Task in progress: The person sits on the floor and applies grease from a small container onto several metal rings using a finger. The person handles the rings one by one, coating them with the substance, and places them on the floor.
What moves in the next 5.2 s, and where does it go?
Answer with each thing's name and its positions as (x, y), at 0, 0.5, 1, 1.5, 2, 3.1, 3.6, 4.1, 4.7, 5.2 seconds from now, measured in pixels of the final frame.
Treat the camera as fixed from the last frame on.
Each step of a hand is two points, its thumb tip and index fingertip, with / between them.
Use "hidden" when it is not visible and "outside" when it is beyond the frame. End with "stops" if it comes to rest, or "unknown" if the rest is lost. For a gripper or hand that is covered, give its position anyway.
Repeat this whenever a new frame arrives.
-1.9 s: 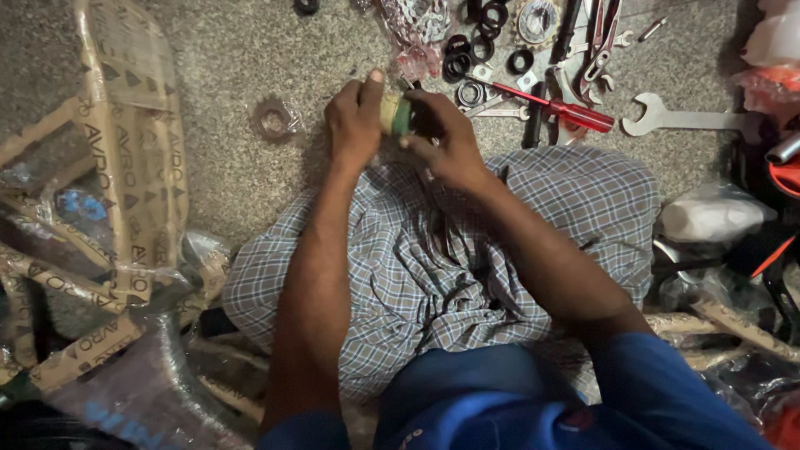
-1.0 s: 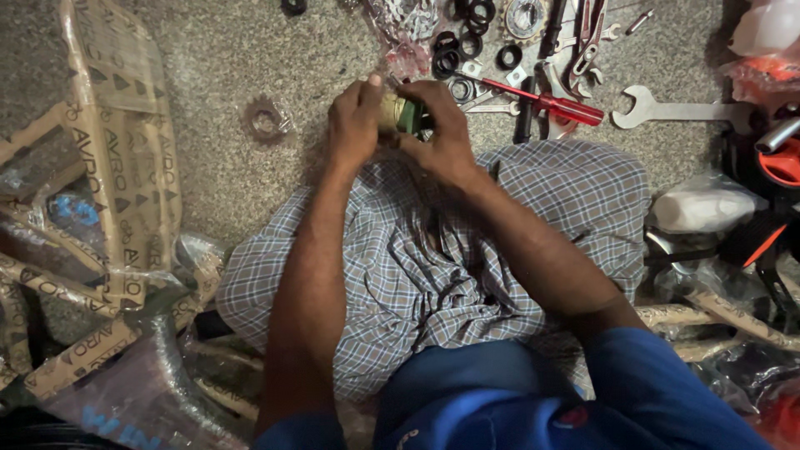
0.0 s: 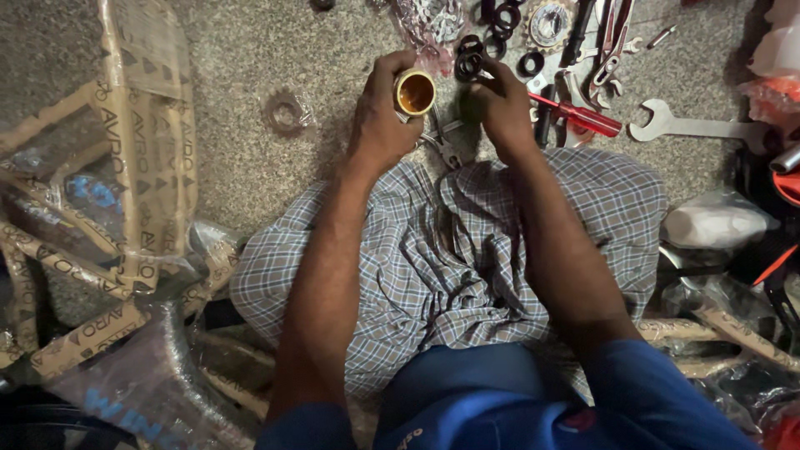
small grease jar: (414, 94) (432, 104) (401, 105) (412, 121) (411, 126) (408, 122) (411, 123) (359, 62) (349, 88) (349, 88)
left hand: (420, 111)/(406, 57) (414, 127)/(414, 73) (363, 87)/(405, 73) (388, 93)/(417, 96) (395, 98)/(418, 105) (389, 101)/(407, 103) (394, 99)/(400, 97) (374, 87)/(337, 38) (348, 100)/(308, 54) (421, 102)/(419, 79)
right hand: (476, 88)/(479, 60) (444, 130)/(458, 55) (434, 143)/(441, 92) (426, 147)/(411, 122) (428, 151)/(411, 128) (429, 166)/(409, 131) (431, 160)/(411, 142) (506, 79)/(511, 37) (473, 83)/(474, 29) (457, 82)/(463, 41)

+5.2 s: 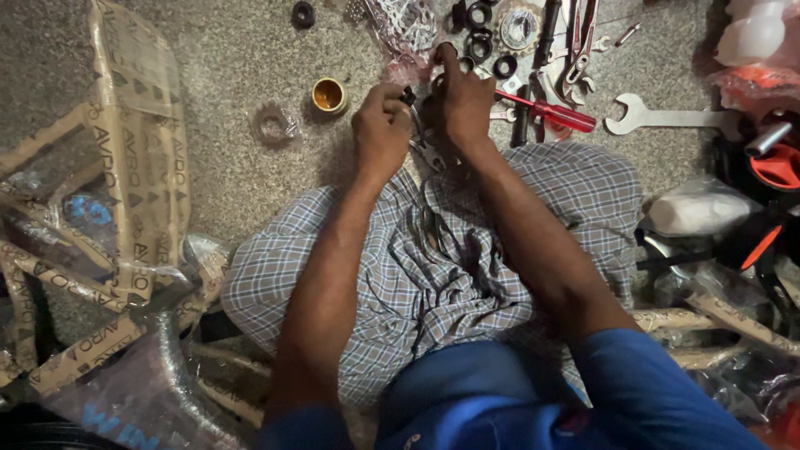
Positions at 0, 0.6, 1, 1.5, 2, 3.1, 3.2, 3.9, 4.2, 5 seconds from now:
metal bearing cup ring: (441, 82) (425, 91) (413, 98) (404, 88) (392, 105) (459, 306) (451, 341) (352, 72) (361, 70) (352, 84)
left hand: (402, 112)/(398, 90) (411, 108)/(406, 100) (394, 93)/(401, 102) (405, 90)/(405, 90) (378, 109)/(395, 105) (434, 260)/(448, 240) (427, 287)/(435, 257) (353, 89)/(366, 83) (362, 98)/(374, 90) (340, 102)/(369, 110)
right hand: (437, 92)/(439, 54) (434, 93)/(442, 44) (409, 103)/(418, 51) (487, 59)/(534, 4) (436, 139)/(431, 82) (489, 245)/(494, 187) (501, 269)/(498, 199) (472, 76)/(386, 59) (473, 85)/(397, 71) (456, 131)/(425, 54)

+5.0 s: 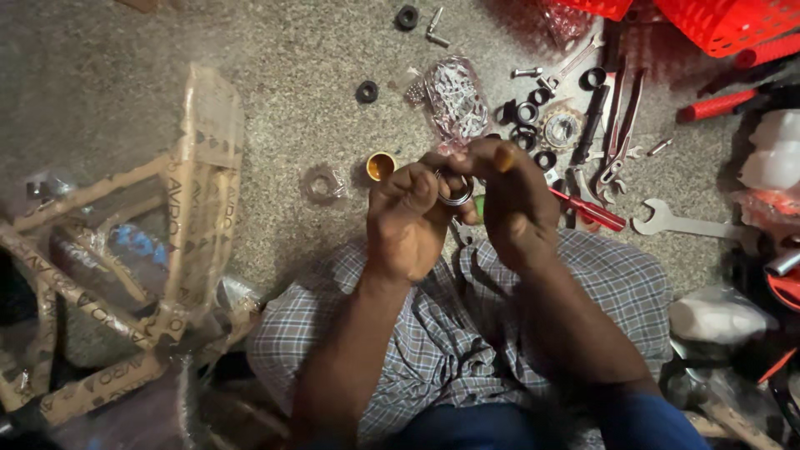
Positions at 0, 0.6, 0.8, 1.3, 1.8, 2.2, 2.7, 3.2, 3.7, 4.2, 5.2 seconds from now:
metal bearing cup ring: (454, 188) (461, 191) (466, 205) (466, 208) (457, 199) (461, 197) (456, 190) (469, 205) (466, 206) (468, 195) (458, 195)
left hand: (419, 182)/(442, 192) (440, 192)/(455, 184) (437, 197)/(464, 189) (434, 194)/(456, 212) (431, 197)/(456, 190) (430, 188)/(452, 197) (444, 192)/(453, 189) (444, 197)/(466, 204) (442, 200)/(461, 203) (440, 191)/(457, 200) (436, 193)/(455, 200)
right hand: (521, 226)/(502, 156) (518, 266)/(544, 194) (506, 253)/(502, 184) (517, 252)/(493, 195) (523, 273)/(531, 215) (482, 269)/(510, 205) (509, 280)/(536, 212) (513, 257)/(495, 184) (530, 250)/(520, 190) (492, 256)/(523, 196) (506, 272)/(536, 211)

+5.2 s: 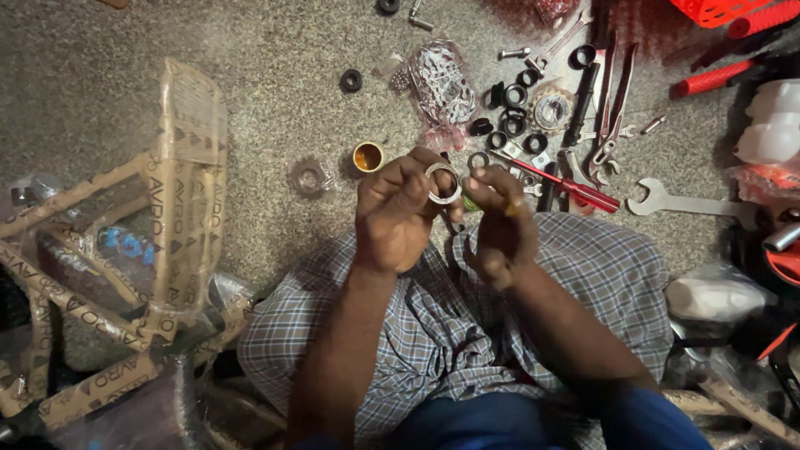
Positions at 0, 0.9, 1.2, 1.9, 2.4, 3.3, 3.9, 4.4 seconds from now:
metal bearing cup ring: (441, 183) (443, 197) (434, 184) (331, 121) (342, 166) stops
metal bearing cup ring: (479, 161) (479, 161) (479, 161) (479, 161) (459, 219) (415, 350) (492, 368) (480, 337)
left hand: (415, 181)/(436, 188) (412, 184)/(430, 200) (412, 184)/(423, 192) (330, 115)/(332, 124) (301, 126)/(302, 116) (370, 382)/(403, 376) (454, 400)/(483, 397) (442, 366)/(471, 363)
right hand: (492, 259)/(519, 194) (493, 240)/(493, 184) (488, 280)/(504, 229) (492, 161)/(493, 119) (470, 152)/(475, 117) (589, 448)/(483, 420) outside/(481, 314) (599, 424)/(492, 317)

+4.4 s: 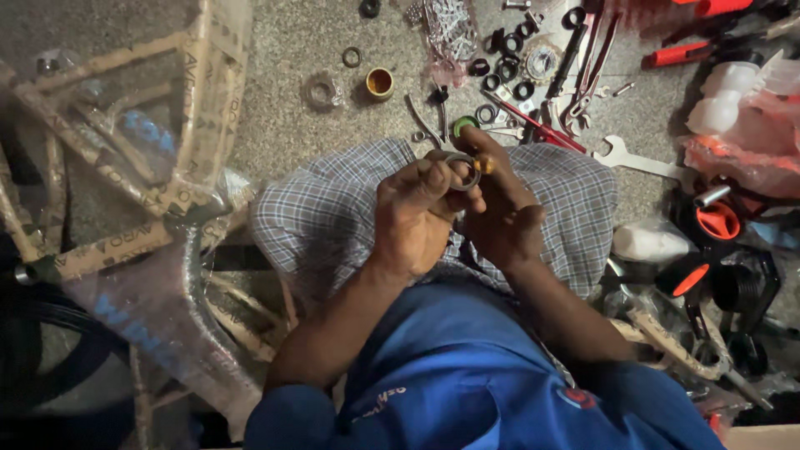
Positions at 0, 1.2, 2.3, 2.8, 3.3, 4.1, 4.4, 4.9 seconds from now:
metal bearing cup ring: (461, 172) (460, 171) (461, 202) (448, 185) (453, 194) (461, 189) (456, 190) (445, 182)
left hand: (431, 171)/(453, 179) (435, 173)/(446, 177) (432, 193)/(459, 204) (412, 205)/(439, 184) (422, 190)/(441, 199) (435, 185)/(446, 193) (432, 193)/(446, 186) (430, 193)/(435, 193)
right hand: (547, 216)/(474, 149) (535, 226)/(538, 153) (551, 257)/(516, 192) (533, 257)/(534, 184) (522, 243)/(518, 175) (469, 274)/(500, 217) (499, 246)/(507, 181) (518, 219)/(549, 174)

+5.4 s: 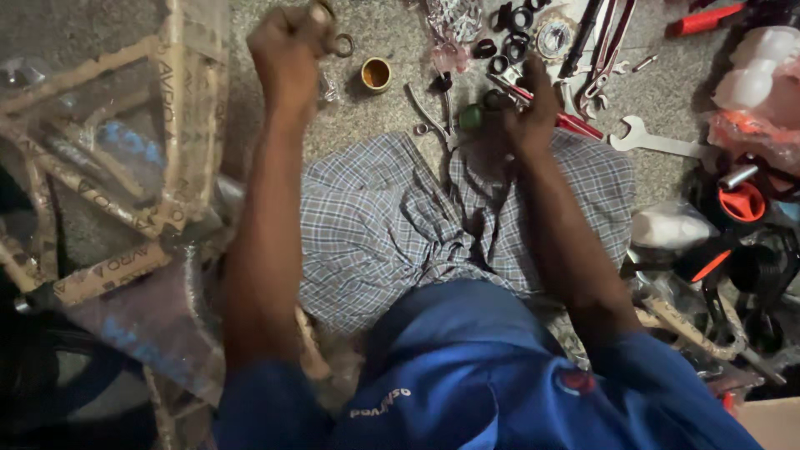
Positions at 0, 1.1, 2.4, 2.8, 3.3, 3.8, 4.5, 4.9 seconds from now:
metal bearing cup ring: (494, 100) (470, 80) (240, 63) (258, 96) (285, 106) (355, 239) (440, 326) (430, 321)
left hand: (320, 13)/(321, 23) (417, 104)/(419, 104) (355, 105)/(326, 70) (361, 94)/(349, 89) (324, 84)/(339, 85) (376, 162)/(403, 165) (406, 191)/(426, 192) (409, 197)/(421, 174)
right hand: (511, 99)/(535, 52) (456, 93)/(484, 51) (374, 92)/(366, 74) (375, 99)/(381, 88) (386, 105)/(382, 73) (494, 208)/(429, 141) (528, 229)/(498, 183) (488, 252)/(494, 184)

